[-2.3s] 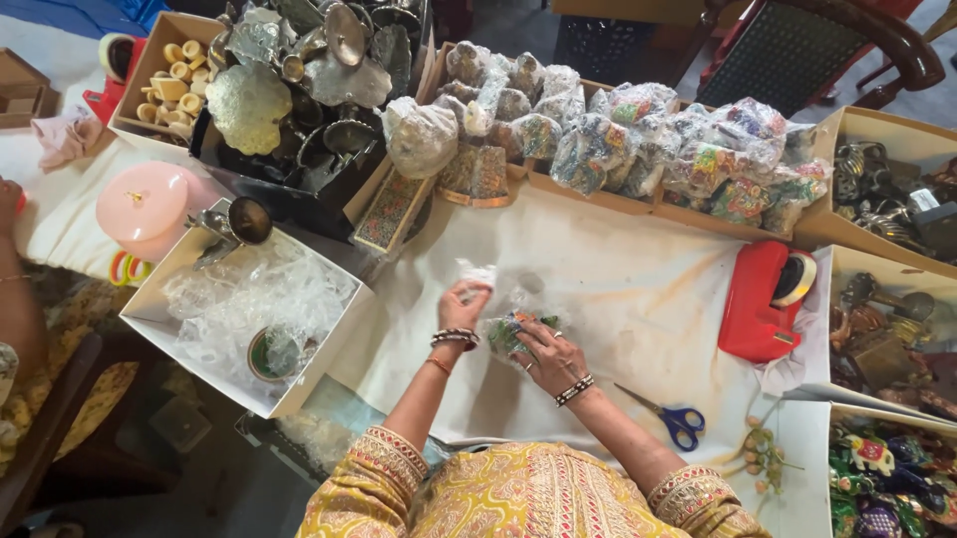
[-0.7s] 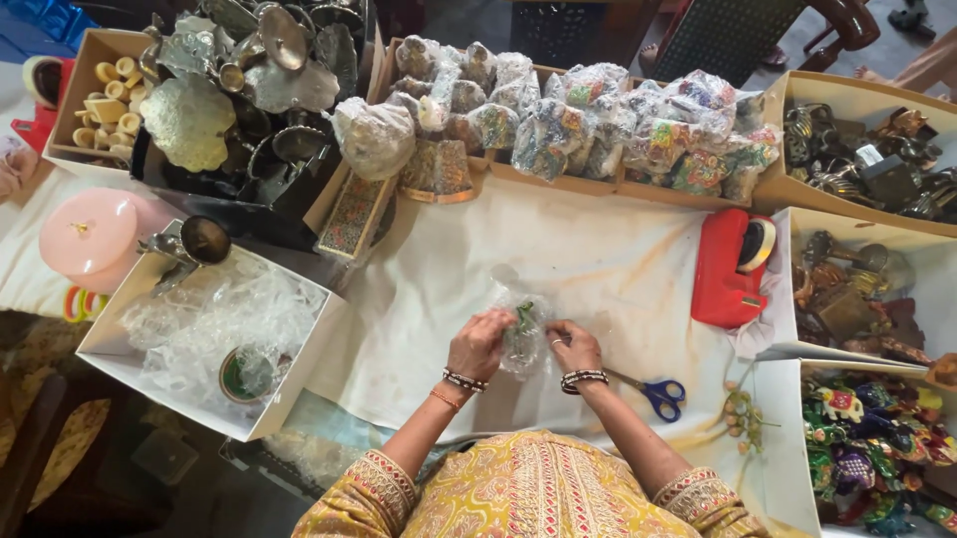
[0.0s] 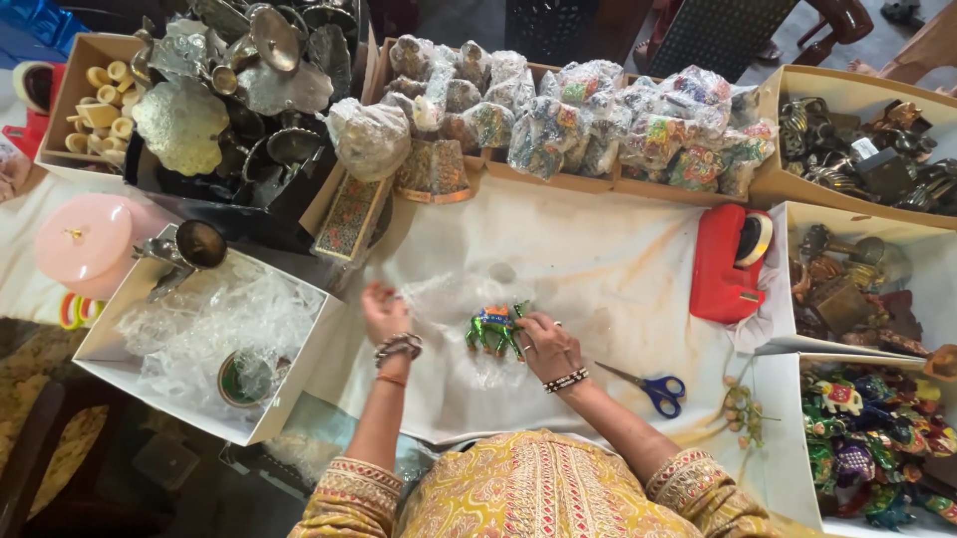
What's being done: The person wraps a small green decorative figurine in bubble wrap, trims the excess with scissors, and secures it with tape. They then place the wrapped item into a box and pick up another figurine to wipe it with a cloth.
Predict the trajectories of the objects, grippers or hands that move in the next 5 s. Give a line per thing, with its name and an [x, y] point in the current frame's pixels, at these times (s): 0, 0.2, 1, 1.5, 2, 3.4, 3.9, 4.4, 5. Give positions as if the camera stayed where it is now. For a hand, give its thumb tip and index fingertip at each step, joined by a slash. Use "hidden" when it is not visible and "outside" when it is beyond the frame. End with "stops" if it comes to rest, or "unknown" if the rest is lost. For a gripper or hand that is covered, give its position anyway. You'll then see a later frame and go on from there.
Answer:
small green elephant figurine: [495, 329] [491, 327] [518, 312] [504, 325] [507, 322] [525, 318] [530, 313] [519, 312] [525, 322]
clear bubble wrap sheet: [476, 326] [469, 332] [500, 332] [489, 315] [507, 319] [510, 329] [516, 325] [509, 312] [520, 320]
left hand: [399, 298]/[382, 282] [396, 300]/[389, 283] [525, 385]/[546, 371] [532, 397]/[538, 389] [482, 282]/[466, 256] [513, 331]/[517, 319] [519, 339]/[519, 323] [514, 337]/[505, 301] [509, 308]/[507, 294]
right hand: [523, 332]/[520, 322] [510, 341]/[506, 317] [532, 322]/[534, 298] [517, 337]/[522, 307] [520, 338]/[512, 320] [572, 318]/[600, 313] [526, 376]/[528, 335] [519, 319]/[530, 318] [600, 296]/[605, 301]

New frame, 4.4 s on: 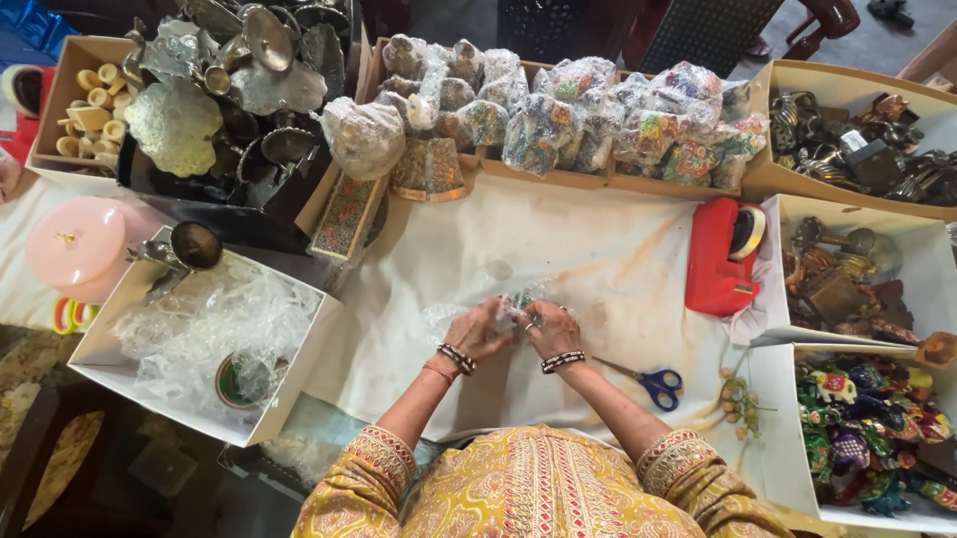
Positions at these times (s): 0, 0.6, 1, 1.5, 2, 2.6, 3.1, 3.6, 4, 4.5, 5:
small green elephant figurine: [516, 311] [522, 321] [523, 321] [515, 323] [497, 331] [495, 326] [508, 315] [508, 319] [516, 320] [521, 317] [530, 315]
clear bubble wrap sheet: [505, 311] [517, 319] [523, 318] [515, 320] [500, 325] [474, 320] [508, 310] [509, 316] [516, 317] [521, 314] [530, 312]
left hand: [511, 336]/[502, 300] [506, 308]/[504, 293] [515, 305]/[514, 298] [510, 311]/[514, 294] [501, 306]/[507, 294] [459, 332]/[425, 327] [501, 316]/[504, 310] [527, 349]/[523, 320] [522, 349]/[528, 319] [518, 330]/[515, 307] [528, 316]/[525, 311]
right hand: [516, 318]/[527, 317] [596, 293]/[601, 299] [572, 317]/[588, 323] [543, 310]/[544, 303] [513, 327]/[508, 318] [504, 325]/[507, 313] [510, 321]/[525, 278] [539, 344]/[547, 311] [553, 320]/[556, 307] [539, 315]/[540, 309] [541, 327]/[531, 303]

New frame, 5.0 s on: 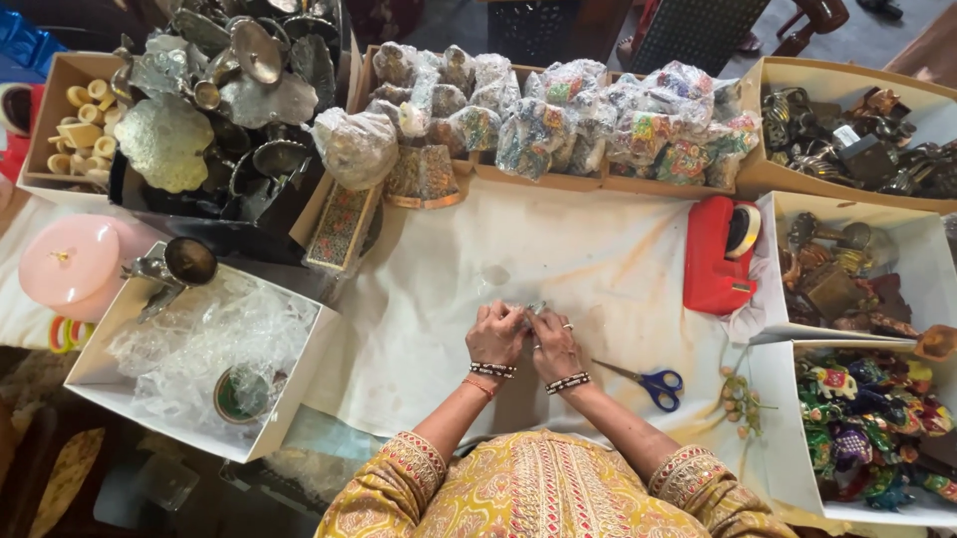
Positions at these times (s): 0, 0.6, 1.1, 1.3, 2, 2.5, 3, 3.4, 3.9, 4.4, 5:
clear bubble wrap sheet: [526, 318] [508, 325] [515, 324] [519, 326] [514, 325] [517, 322] [519, 324] [520, 321] [523, 329] stops
left hand: [525, 322]/[521, 318] [496, 356]/[495, 330] [513, 333]/[510, 334] [513, 322]/[512, 313] [513, 331]/[504, 298] [513, 329]/[515, 318] [514, 329]/[519, 314] [515, 331]/[521, 321] [515, 330]/[520, 325] [513, 329]/[518, 314] [516, 331]/[526, 323]
right hand: [538, 334]/[527, 310] [527, 332]/[523, 315] [531, 331]/[519, 316] [530, 330]/[521, 318] [523, 336]/[519, 318] [522, 332]/[516, 317] [521, 331]/[520, 324] [525, 329]/[524, 323] [571, 342]/[568, 336] [530, 324]/[529, 317] [522, 358]/[523, 333]

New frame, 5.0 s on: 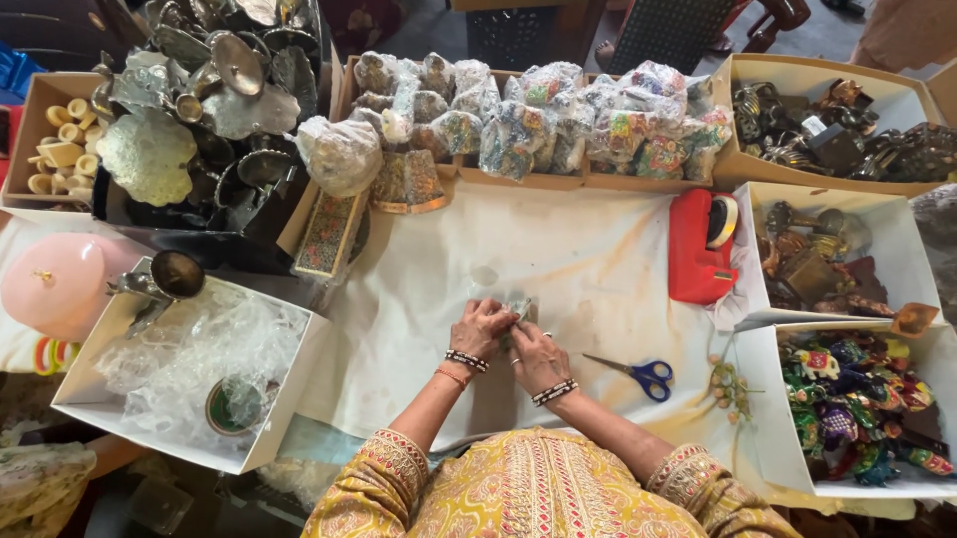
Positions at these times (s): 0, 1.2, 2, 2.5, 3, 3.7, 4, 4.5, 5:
left hand: [507, 326]/[516, 318] [510, 321]/[515, 315] [506, 323]/[509, 313] [505, 330]/[507, 318] [504, 329]/[505, 317] [510, 325]/[510, 321] [506, 322]/[509, 314] [497, 328]/[497, 306] [502, 323]/[511, 304]
right hand: [514, 353]/[513, 329] [674, 533]/[663, 525] outside/[752, 531] [760, 490]/[759, 484] [788, 501]/[765, 479] [624, 412]/[623, 392] [525, 337]/[516, 314] [525, 334]/[513, 312] [527, 339]/[516, 319]

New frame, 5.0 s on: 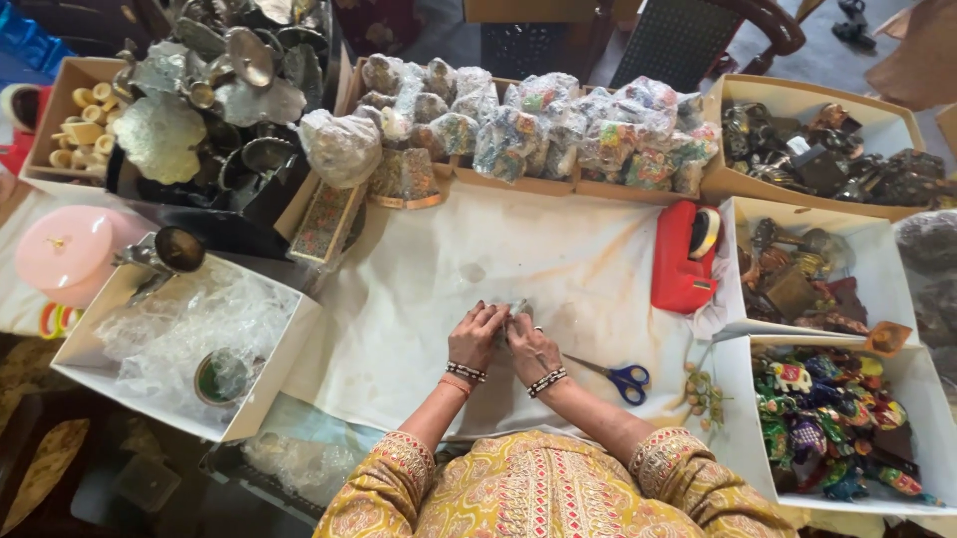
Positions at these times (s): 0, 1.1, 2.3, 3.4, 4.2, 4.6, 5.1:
strip of clear tape: hidden hidden [694, 294] [507, 320] [507, 332] [508, 333] hidden
right hand: [521, 341]/[511, 322] [693, 270]/[698, 274] [688, 302]/[692, 300] [506, 320]/[510, 329] [509, 332]/[515, 340] [518, 343]/[516, 341] [513, 338]/[505, 316]

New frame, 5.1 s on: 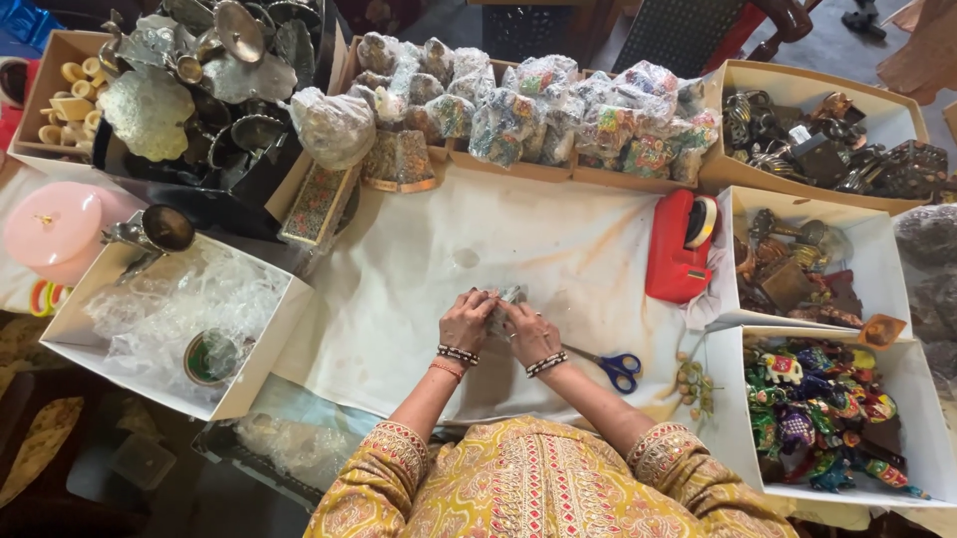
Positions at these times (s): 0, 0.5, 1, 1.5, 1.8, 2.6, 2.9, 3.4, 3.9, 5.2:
strip of clear tape: hidden hidden hidden hidden [704, 253] [699, 286] [696, 299] [499, 300] [496, 300] [501, 310]
right hand: [509, 325]/[501, 303] [515, 326]/[499, 305] [567, 302]/[565, 296] [706, 263]/[710, 269] [700, 264]/[704, 270] [695, 291]/[693, 299] [693, 306]/[691, 308] [504, 299]/[506, 310] [493, 298]/[501, 309] [500, 313]/[517, 320]

